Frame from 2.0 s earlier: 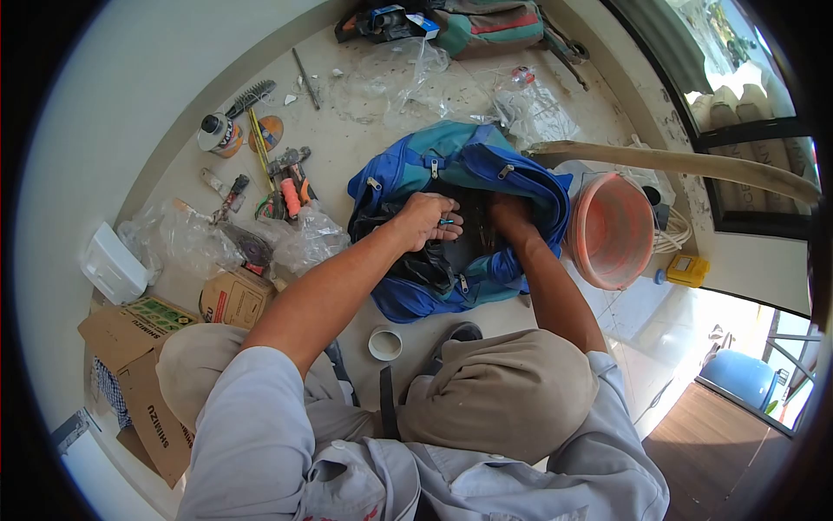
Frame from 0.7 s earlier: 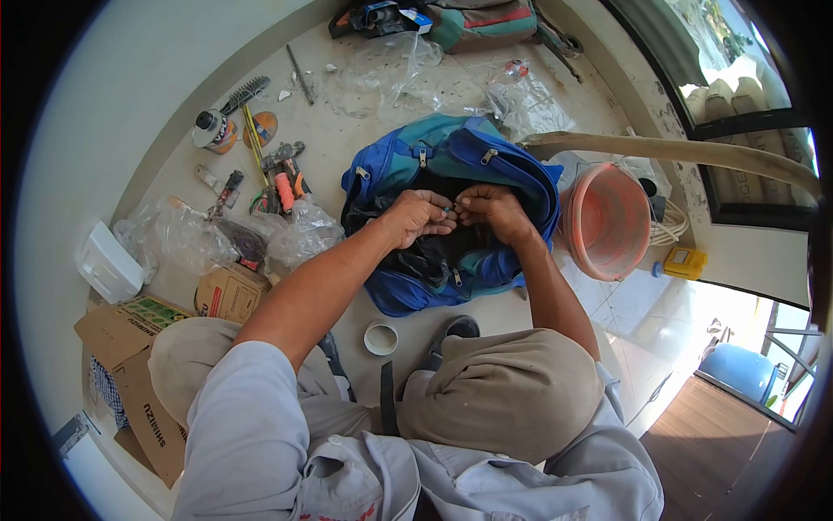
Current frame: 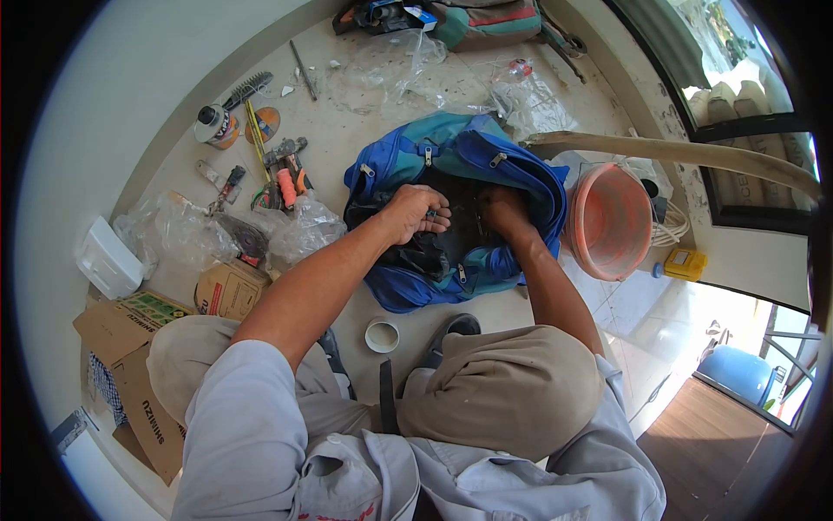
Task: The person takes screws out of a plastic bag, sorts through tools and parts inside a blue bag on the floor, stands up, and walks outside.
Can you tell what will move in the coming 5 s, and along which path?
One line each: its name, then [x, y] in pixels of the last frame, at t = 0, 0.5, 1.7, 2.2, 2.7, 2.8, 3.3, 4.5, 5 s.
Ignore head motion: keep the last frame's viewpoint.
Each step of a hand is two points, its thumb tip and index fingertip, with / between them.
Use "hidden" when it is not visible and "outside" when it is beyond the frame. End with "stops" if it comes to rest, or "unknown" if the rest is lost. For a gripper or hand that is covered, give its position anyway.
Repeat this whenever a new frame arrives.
bunch of screws with teal wall plugs: [431, 214] [433, 213] [437, 218] [438, 218] [442, 222] stops
left hand: [436, 203]/[445, 204] [444, 194]/[446, 205] [445, 203]/[449, 205] [447, 202]/[449, 207] [454, 208]/[454, 211] stops
right hand: [483, 202]/[481, 197] [475, 205]/[473, 200] [491, 193]/[488, 178] [498, 238]/[499, 233] [496, 228]/[497, 218] [494, 226]/[495, 216] [490, 212]/[491, 208] [490, 217]/[489, 214] [491, 223]/[490, 215]

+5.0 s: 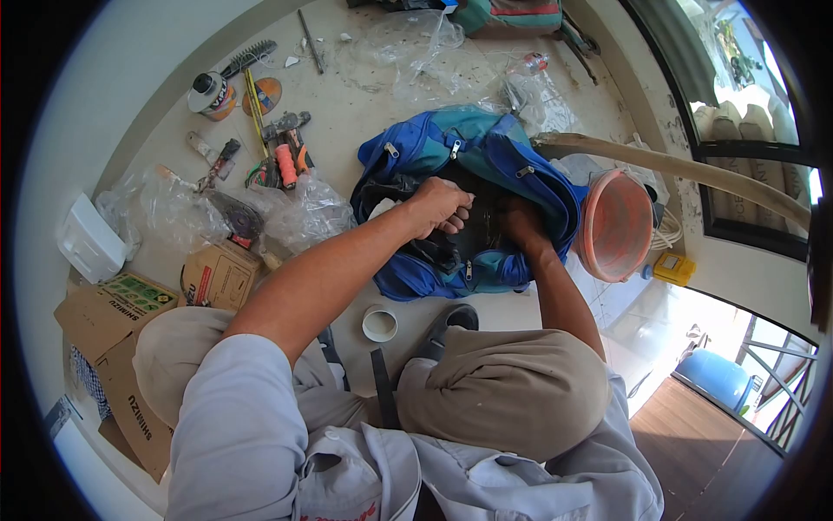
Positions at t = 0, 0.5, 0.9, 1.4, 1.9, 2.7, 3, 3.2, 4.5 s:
left hand: [474, 196]/[469, 206] [480, 199]/[473, 203] [470, 200]/[465, 202] [465, 196]/[462, 199] [463, 191]/[464, 191] [474, 186]/[471, 203] [478, 221]/[473, 228] [478, 256]/[478, 258] [466, 308]/[470, 305]
right hand: [498, 215]/[497, 207] [489, 211]/[489, 203] [471, 213]/[473, 210] [476, 211]/[472, 211] [511, 196]/[509, 194] [490, 207]/[484, 208] [507, 232]/[508, 228] [504, 245]/[505, 241] [504, 225]/[511, 211]

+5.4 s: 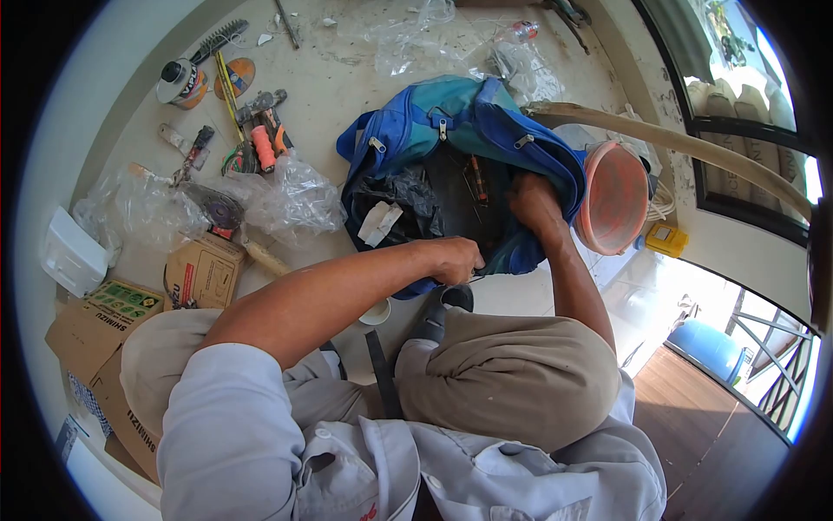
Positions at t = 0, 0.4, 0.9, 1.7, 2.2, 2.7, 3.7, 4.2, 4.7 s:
bunch of screws with teal wall plugs: hidden hidden [451, 212] hidden hidden [322, 390] hidden hidden hidden
black plastic bag: [402, 204] [402, 204] [402, 204] [402, 204] [402, 204] [402, 204] [402, 204] [416, 211] [422, 234]
left hand: [466, 283]/[471, 274] [474, 259]/[473, 260] [474, 182]/[472, 204] outside outside [368, 427]/[374, 415] outside outside [436, 257]/[474, 213]
right hand: [516, 195]/[514, 184] [490, 208]/[490, 204] [491, 191]/[489, 188] [515, 176]/[507, 172] [497, 181]/[495, 177] [506, 171]/[503, 168] [470, 213]/[476, 217] [466, 215]/[469, 213] [444, 244]/[449, 242]

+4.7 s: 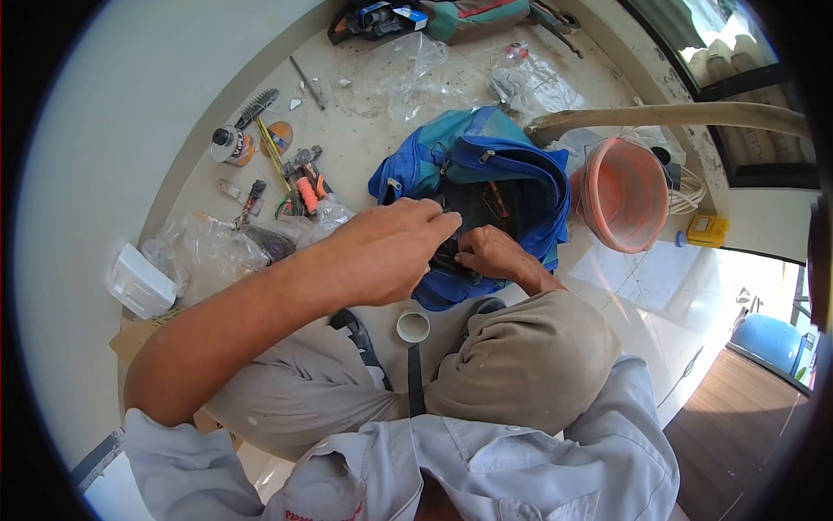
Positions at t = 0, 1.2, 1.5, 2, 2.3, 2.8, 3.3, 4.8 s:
black plastic bag: [442, 254] [419, 251] [426, 247] [429, 251] [428, 251] [404, 246] [397, 252] [397, 252]
left hand: [418, 260]/[448, 222] [432, 263]/[438, 262] [465, 223]/[479, 201] [438, 221]/[439, 222] [429, 217]/[443, 205] [455, 240]/[455, 236] [476, 282]/[490, 278] [464, 280]/[485, 278]
right hand: [460, 259]/[467, 259] [546, 192]/[549, 192] [540, 194]/[544, 193] [545, 191]/[548, 188] [540, 196]/[540, 186] [522, 233]/[527, 225] [522, 206]/[522, 204] [506, 236]/[507, 230]

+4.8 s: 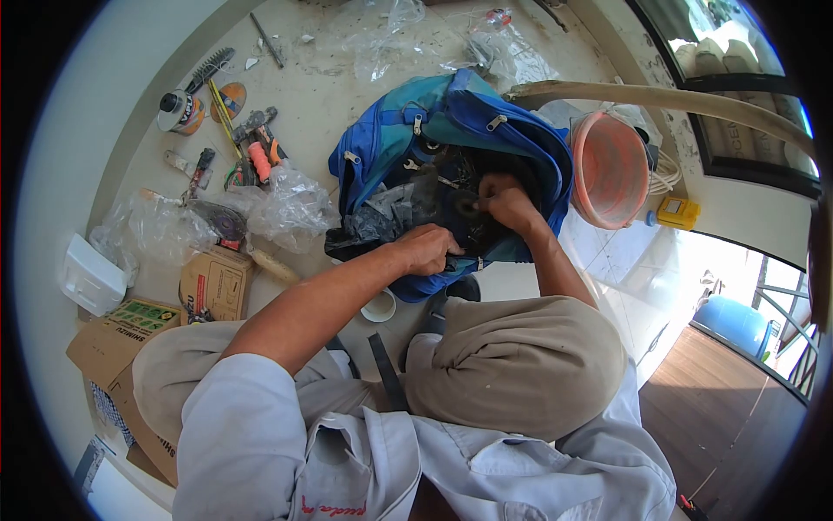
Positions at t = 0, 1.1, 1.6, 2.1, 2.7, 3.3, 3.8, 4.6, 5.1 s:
grinding discs: [466, 206] [449, 231] [450, 246] [450, 246] [458, 265] stops
left hand: [435, 254]/[458, 251] [441, 238]/[438, 229] [430, 260]/[438, 249] [427, 249]/[441, 242] [427, 270]/[431, 269] stops
right hand: [481, 206]/[482, 199] [471, 211]/[461, 211] [486, 215]/[481, 211] [473, 225]/[472, 222] [482, 223]/[480, 219] [484, 200]/[476, 198] [474, 221]/[478, 218] [471, 217]/[470, 214] [473, 226]/[479, 222]

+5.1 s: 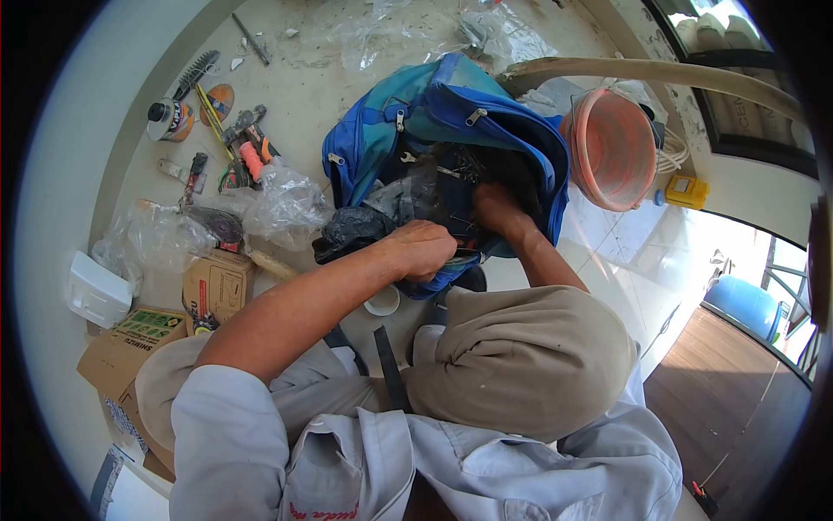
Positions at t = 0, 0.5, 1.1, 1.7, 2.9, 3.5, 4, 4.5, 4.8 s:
grinding discs: [458, 257] [458, 257] [458, 257] [456, 258] [453, 231] [434, 203] stops
left hand: [427, 263]/[432, 262] [426, 263]/[430, 262] [426, 263]/[429, 263] [427, 263]/[431, 262] [429, 239]/[434, 227] [424, 216]/[431, 189] [455, 285]/[470, 241] [448, 280]/[472, 240] [447, 281]/[470, 240]
right hand: [475, 213]/[481, 208] [479, 212]/[480, 205] [469, 194]/[467, 195] [459, 212]/[454, 206] [478, 165]/[477, 172] [473, 175]/[474, 171] [484, 169]/[479, 168] [478, 187]/[473, 173] [476, 185]/[473, 171]

